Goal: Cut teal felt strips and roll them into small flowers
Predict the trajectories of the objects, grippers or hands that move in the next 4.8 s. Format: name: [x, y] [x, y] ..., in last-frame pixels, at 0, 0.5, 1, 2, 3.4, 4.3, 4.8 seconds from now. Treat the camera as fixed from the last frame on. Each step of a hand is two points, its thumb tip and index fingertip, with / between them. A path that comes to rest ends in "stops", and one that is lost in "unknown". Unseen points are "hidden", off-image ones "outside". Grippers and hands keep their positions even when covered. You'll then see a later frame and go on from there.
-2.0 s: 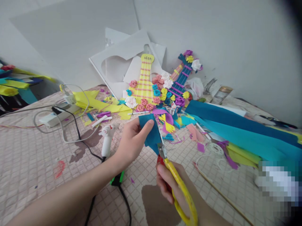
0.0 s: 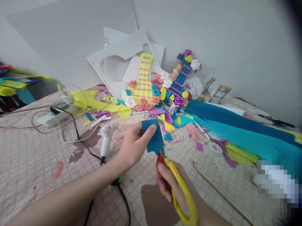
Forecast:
scissors with yellow and red handles: [169, 166] [167, 161] [173, 137] [200, 150] stops
folded teal felt strip: [154, 136] [152, 135] [144, 125] [155, 136] [159, 165] [159, 167] [158, 170]
left hand: [158, 126]/[153, 138] [156, 123]/[153, 134] [147, 116]/[147, 125] [159, 129]/[157, 133] [160, 169]/[160, 170] [160, 170]/[159, 163] [162, 172]/[163, 176]
right hand: [156, 160]/[160, 179] [156, 157]/[162, 175] [168, 131]/[167, 146] [199, 152]/[204, 154] [167, 171]/[164, 166] [166, 169]/[167, 155] [166, 168]/[166, 158]

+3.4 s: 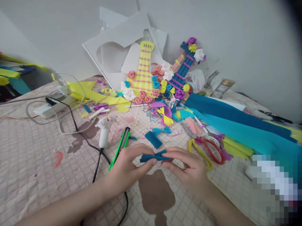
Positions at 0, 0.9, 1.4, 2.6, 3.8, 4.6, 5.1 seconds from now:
folded teal felt strip: [156, 157] [156, 159] [155, 161] [159, 163] [159, 158] [160, 160] [158, 162]
left hand: [156, 160]/[157, 161] [157, 161]/[156, 155] [159, 163]/[159, 167] [161, 166]/[161, 175] [157, 163]/[158, 173] [159, 165]/[158, 177] [159, 166]/[155, 178]
right hand: [164, 162]/[161, 157] [163, 160]/[164, 148] [163, 159]/[163, 150] [164, 155]/[167, 151] [158, 161]/[161, 151] [162, 160]/[163, 150] [162, 159]/[165, 150]

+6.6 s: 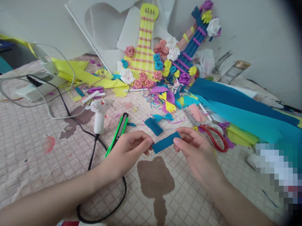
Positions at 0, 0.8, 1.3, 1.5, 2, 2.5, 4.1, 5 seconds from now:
scissors with yellow and red handles: [203, 130] [203, 130] [203, 130] [203, 130] [203, 130] [203, 130] [215, 117] hidden
folded teal felt strip: [166, 143] [164, 155] [170, 175] [168, 177] [167, 180] [163, 175] [147, 142] [140, 136]
left hand: [156, 141]/[154, 150] [163, 159]/[158, 166] [162, 163]/[156, 172] [161, 166]/[156, 174] [162, 166]/[156, 174] [164, 161]/[156, 173] [143, 130]/[138, 143] [135, 123]/[137, 134]
right hand: [174, 138]/[177, 130] [161, 152]/[164, 162] [162, 157]/[163, 163] [161, 158]/[162, 166] [159, 160]/[160, 166] [160, 155]/[160, 159] [213, 124]/[214, 117] unknown

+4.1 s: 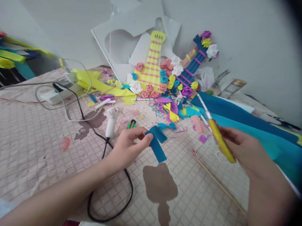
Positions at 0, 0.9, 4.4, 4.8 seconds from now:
scissors with yellow and red handles: [215, 129] hidden [166, 170] [165, 169]
folded teal felt strip: [156, 147] [151, 141] [150, 143] [150, 143]
left hand: [153, 135]/[147, 147] [148, 130]/[148, 139] [148, 131]/[144, 143] [148, 130]/[144, 143]

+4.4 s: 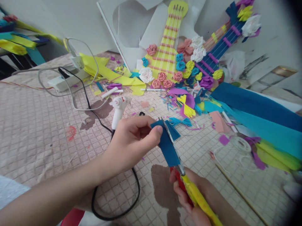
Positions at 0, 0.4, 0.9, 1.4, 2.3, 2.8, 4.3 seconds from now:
scissors with yellow and red handles: [186, 181] [186, 181] [186, 180] [207, 166] [236, 147] stops
folded teal felt strip: [167, 144] [167, 144] [166, 144] [171, 146] [161, 128] [157, 124] [162, 129]
left hand: [165, 127]/[158, 142] [164, 127]/[159, 142] [164, 127]/[160, 141] [171, 129]/[174, 137] [156, 114]/[154, 128] [151, 110]/[149, 125] [158, 118]/[155, 131]
right hand: [172, 163]/[172, 183] [173, 164]/[175, 185] [177, 170]/[176, 182] unknown

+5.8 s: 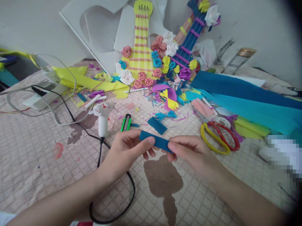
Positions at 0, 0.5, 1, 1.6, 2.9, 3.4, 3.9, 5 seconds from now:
folded teal felt strip: [157, 142] [165, 149] [169, 163] [168, 151] [162, 160] [158, 158] [158, 151] [159, 157]
left hand: [156, 139]/[158, 149] [160, 145]/[160, 157] [161, 148]/[162, 158] [164, 152]/[165, 151] [158, 149]/[160, 146] [155, 150]/[159, 143] [150, 140]/[157, 130] [162, 147]/[160, 151]
right hand: [167, 144]/[169, 161] [166, 145]/[166, 153] [164, 150]/[164, 157] [166, 144]/[166, 148] [163, 146]/[163, 152] [159, 146]/[159, 150] [159, 141]/[161, 144] [166, 140]/[163, 148]

